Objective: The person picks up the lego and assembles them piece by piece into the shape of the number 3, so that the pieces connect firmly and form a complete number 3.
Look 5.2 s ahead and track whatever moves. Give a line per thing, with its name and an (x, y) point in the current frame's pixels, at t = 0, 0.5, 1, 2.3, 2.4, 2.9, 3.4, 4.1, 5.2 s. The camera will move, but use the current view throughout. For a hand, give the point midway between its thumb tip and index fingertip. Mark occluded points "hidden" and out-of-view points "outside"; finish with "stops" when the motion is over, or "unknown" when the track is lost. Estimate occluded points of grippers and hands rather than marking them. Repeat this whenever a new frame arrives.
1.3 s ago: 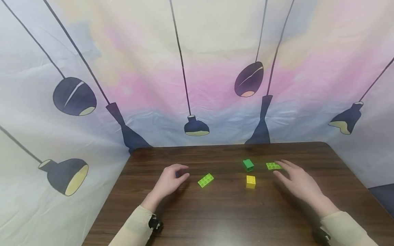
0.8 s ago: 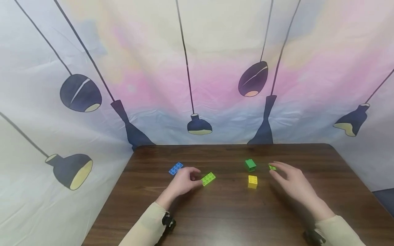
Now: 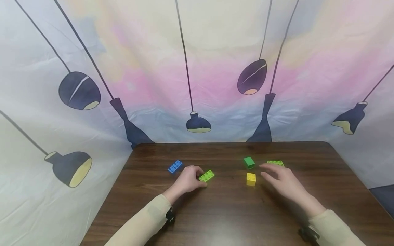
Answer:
lime green flat lego plate: (207, 176) (207, 176) (208, 179) (210, 186) (212, 187) (215, 187) (218, 187) stops
left hand: (201, 180) (201, 181) (200, 182) (201, 189) (202, 189) (206, 189) (209, 190) stops
right hand: (257, 170) (257, 171) (257, 171) (251, 171) (250, 171) (247, 175) (247, 178) (247, 182) (248, 183)

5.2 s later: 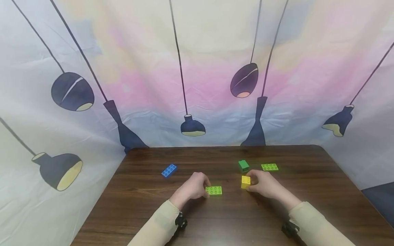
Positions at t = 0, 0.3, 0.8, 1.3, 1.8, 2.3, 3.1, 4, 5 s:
yellow lego brick: (246, 182) (242, 183) (234, 184) (227, 185) (223, 187) (221, 187) stops
right hand: (242, 185) (239, 185) (230, 186) (223, 187) (218, 189) (216, 189) stops

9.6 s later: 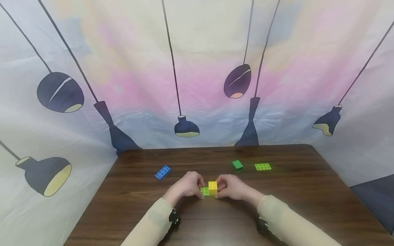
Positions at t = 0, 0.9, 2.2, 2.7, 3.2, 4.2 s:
left hand: (199, 194) (199, 192) (162, 170) (158, 170) (159, 171) (160, 175)

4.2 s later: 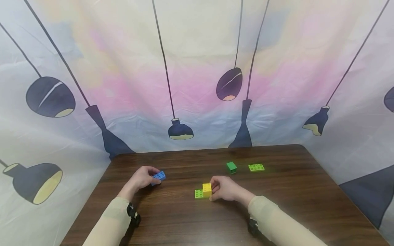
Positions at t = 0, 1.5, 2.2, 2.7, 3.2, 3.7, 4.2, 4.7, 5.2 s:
blue flat lego plate: (159, 177) (160, 177) (160, 177) (161, 177) (163, 177) (166, 178) (170, 180) (177, 179) (185, 178)
left hand: (154, 178) (155, 179) (155, 179) (156, 178) (158, 178) (161, 179) (165, 181) (174, 180) (182, 179)

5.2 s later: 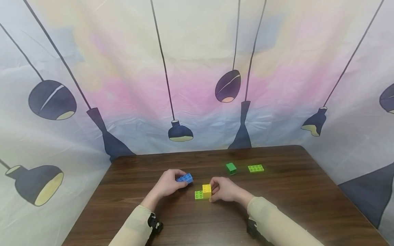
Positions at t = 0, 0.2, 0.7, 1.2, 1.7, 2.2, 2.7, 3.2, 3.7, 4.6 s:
blue flat lego plate: (185, 179) (188, 179) (196, 180) (200, 184) (202, 184) stops
left hand: (182, 180) (185, 181) (195, 181) (200, 185) (202, 186) stops

